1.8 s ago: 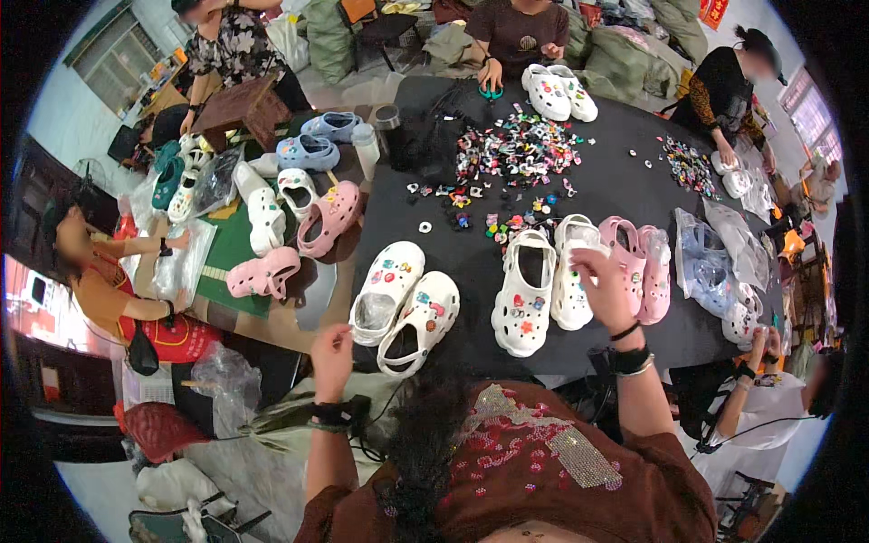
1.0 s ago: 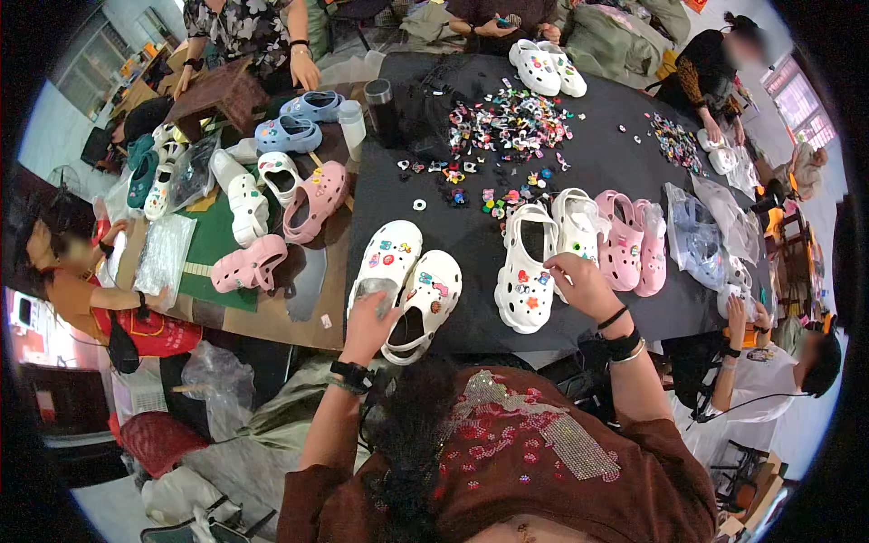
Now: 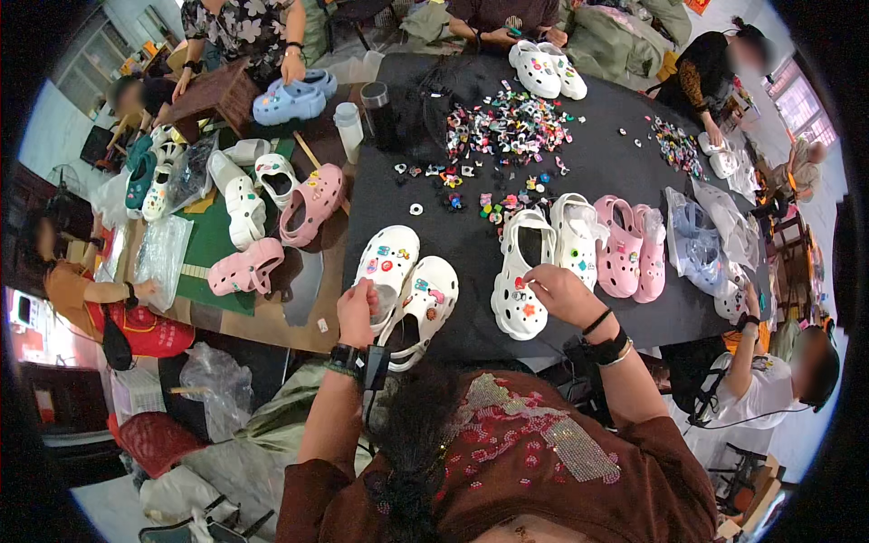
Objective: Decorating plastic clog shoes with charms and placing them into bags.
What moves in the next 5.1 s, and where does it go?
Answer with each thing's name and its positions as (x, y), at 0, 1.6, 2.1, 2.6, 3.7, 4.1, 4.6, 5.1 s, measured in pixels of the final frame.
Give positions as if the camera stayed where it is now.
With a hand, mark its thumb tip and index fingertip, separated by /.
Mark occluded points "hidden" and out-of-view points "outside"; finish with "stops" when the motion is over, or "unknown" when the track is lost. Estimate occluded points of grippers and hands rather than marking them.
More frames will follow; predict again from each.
white clog with colorful charms and stuffing: (384, 273) (384, 273) (384, 273) (384, 273) (376, 275) (287, 238) (220, 194) (236, 204)
white clog with colorful charms: (421, 310) (421, 300) (418, 298) (418, 301) (420, 303) (342, 252) (254, 196) (276, 184)
left hand: (366, 278)/(373, 286) (427, 326)/(423, 317) (428, 315)/(433, 309) (436, 324)/(439, 312) (392, 316)/(382, 307) (310, 279)/(305, 276) (245, 225)/(237, 218) (464, 256)/(468, 236)
right hand: (533, 285)/(530, 281) (445, 312)/(431, 286) (443, 309)/(428, 284) (442, 295)/(435, 289) (523, 283)/(522, 259) (523, 286)/(523, 262) (508, 279)/(509, 258) (544, 302)/(563, 269)

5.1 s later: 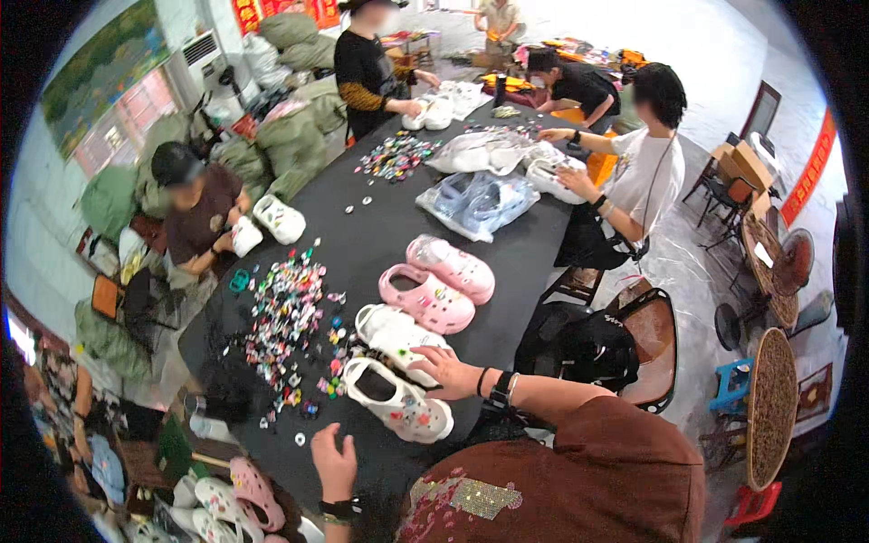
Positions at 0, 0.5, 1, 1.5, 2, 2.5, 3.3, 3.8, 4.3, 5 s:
white clog with red flower charm: (398, 400) (398, 400) (400, 403) (405, 408) (381, 454) (378, 475) stops
white clog with green charms and stuffing: (403, 342) (403, 342) (406, 348) (401, 351) (319, 426) (322, 483) stops
left hand: (350, 441)/(337, 428) (408, 382)/(390, 346) (404, 366)/(387, 347) (398, 375)/(376, 362) (326, 456)/(318, 453) (345, 496)/(331, 488) (348, 494)/(317, 495) (377, 487)/(369, 489) (379, 468)/(384, 481) (394, 484)/(387, 487)
right hand: (431, 395)/(411, 367) (480, 371)/(473, 355) (489, 367)/(487, 363) (492, 368)/(492, 367) (472, 373)/(471, 372) (429, 398)/(426, 396) (398, 434)/(389, 425) (412, 468)/(387, 461) (406, 468)/(384, 461) (395, 464)/(387, 462)

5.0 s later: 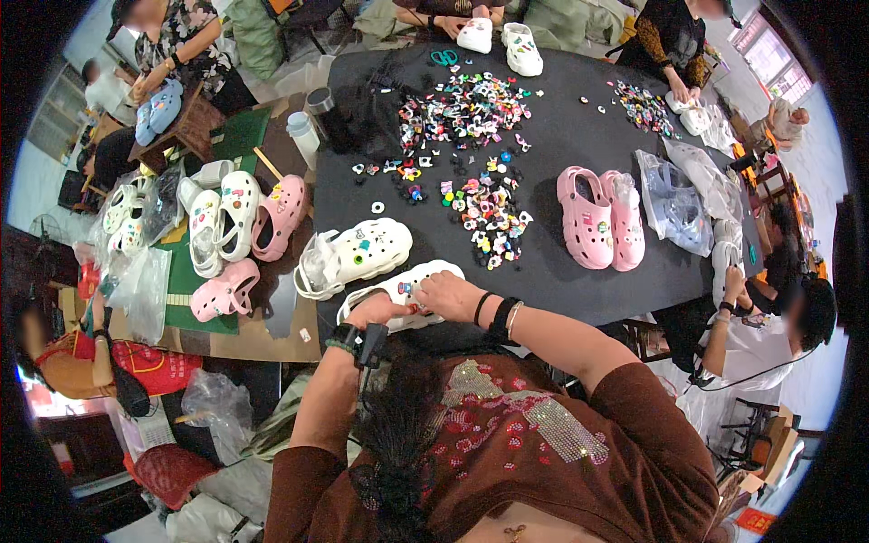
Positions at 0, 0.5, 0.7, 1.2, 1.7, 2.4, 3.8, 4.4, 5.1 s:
left hand: (410, 317)/(399, 314) (409, 315)/(399, 311) (414, 316)/(407, 312) (376, 296)/(381, 296) (345, 261)/(330, 251) (366, 255)/(350, 258) (367, 258)/(359, 265) (369, 257)/(365, 253) (369, 256)/(363, 260)
right hand: (430, 304)/(426, 295) (431, 304)/(432, 299) (429, 267)/(435, 269) (478, 239)/(489, 239) (419, 255)/(426, 242) (374, 241)/(383, 230) (377, 249)/(381, 242) (372, 235)/(379, 226) (373, 243)/(370, 235)

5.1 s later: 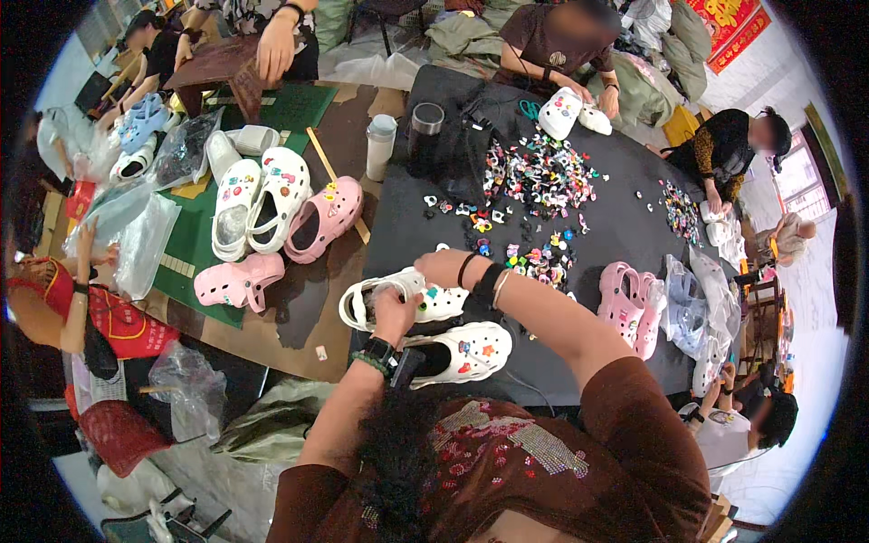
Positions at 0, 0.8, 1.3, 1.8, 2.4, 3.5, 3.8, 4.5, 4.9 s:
white clog with red flower charm: (452, 353) (452, 353) (452, 353) (462, 355) (468, 353) (251, 197) (332, 198) stops
white clog with green charms and stuffing: (405, 297) (413, 296) (417, 311) (588, 359) (679, 364) (335, 222) (729, 335) stops
left hand: (420, 295)/(410, 296) (424, 295)/(415, 288) (425, 293)/(406, 299) (401, 330)/(380, 315) (385, 336)/(379, 326) (215, 240)/(207, 228) (307, 258)/(301, 237) (384, 318)/(381, 295) (396, 324)/(390, 295)
right hand: (428, 284)/(426, 273) (468, 270)/(478, 267) (545, 303)/(554, 306) (546, 336)/(557, 322) (536, 350)/(557, 323) (530, 342)/(550, 312) (538, 356)/(560, 329) (630, 314)/(636, 307) (634, 313)/(645, 297)

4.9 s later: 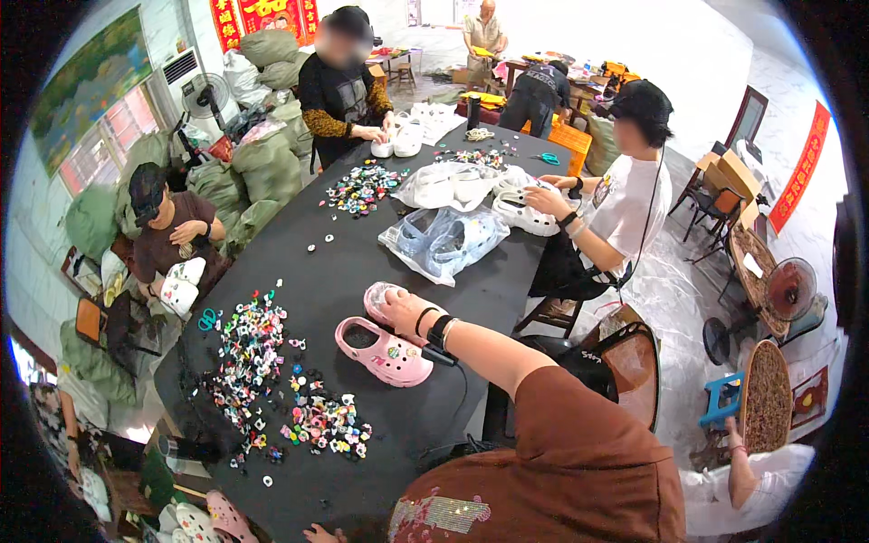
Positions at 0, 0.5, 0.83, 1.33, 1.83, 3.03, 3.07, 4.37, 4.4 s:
pink clog with charms: (384, 352) (385, 352) (382, 354) (376, 356) (368, 366) (348, 532) (348, 532) (364, 519) (366, 517)
pink clog with charms and stuffing: (405, 311) (402, 311) (397, 315) (395, 318) (385, 322) (302, 496) (303, 496) (319, 496) (320, 496)
left hand: (338, 522)/(309, 518) (340, 527)/(310, 524) (333, 528)/(311, 524) (345, 530)/(314, 526) (345, 529)/(317, 523) (327, 538)/(301, 530) (328, 536)/(300, 528) (334, 532)/(328, 521) (339, 534)/(333, 524)
right hand: (397, 328)/(387, 308) (400, 337)/(380, 299) (398, 345)/(375, 317) (405, 365)/(371, 332) (398, 366)/(373, 351) (336, 459)/(314, 454) (340, 457)/(317, 450) (360, 467)/(330, 450) (359, 466)/(330, 451)

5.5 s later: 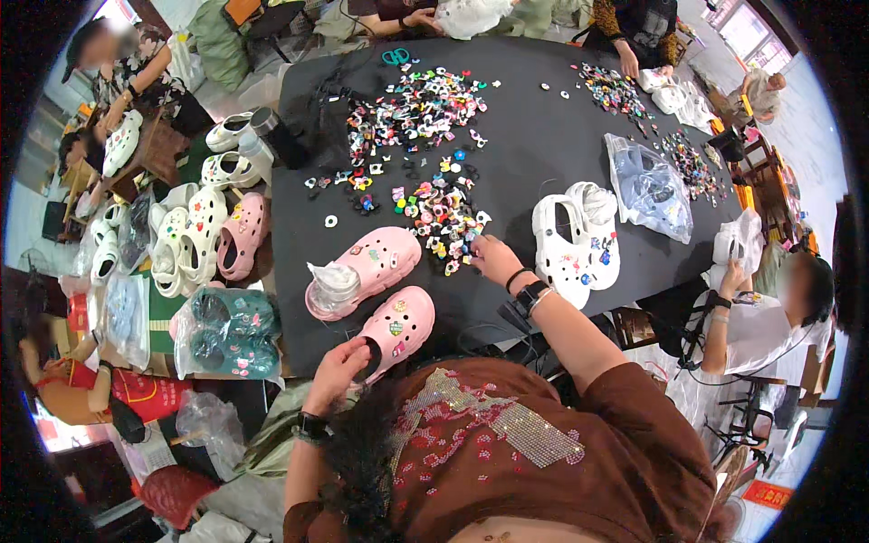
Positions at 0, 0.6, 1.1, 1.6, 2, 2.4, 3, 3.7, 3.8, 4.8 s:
small dark shoe charm: hidden hidden hidden (447, 229) (401, 292) (394, 306) (387, 316) (387, 313) (385, 313) hidden
left hand: (364, 348)/(368, 348) (386, 326)/(391, 319) (389, 316)/(393, 315) (383, 312)/(391, 311) (384, 310)/(391, 308) (388, 323)/(394, 315) (384, 324)/(393, 327) (384, 322)/(394, 322) (377, 316)/(388, 317) (395, 333)/(398, 336)
right hand: (473, 261)/(476, 250) (471, 255)/(470, 239) (438, 255)/(428, 235) (451, 237)/(451, 231) (408, 296)/(402, 288) (406, 308)/(395, 304) (400, 322)/(392, 312) (399, 317)/(392, 307) (398, 319)/(388, 308) (401, 333)/(372, 302)

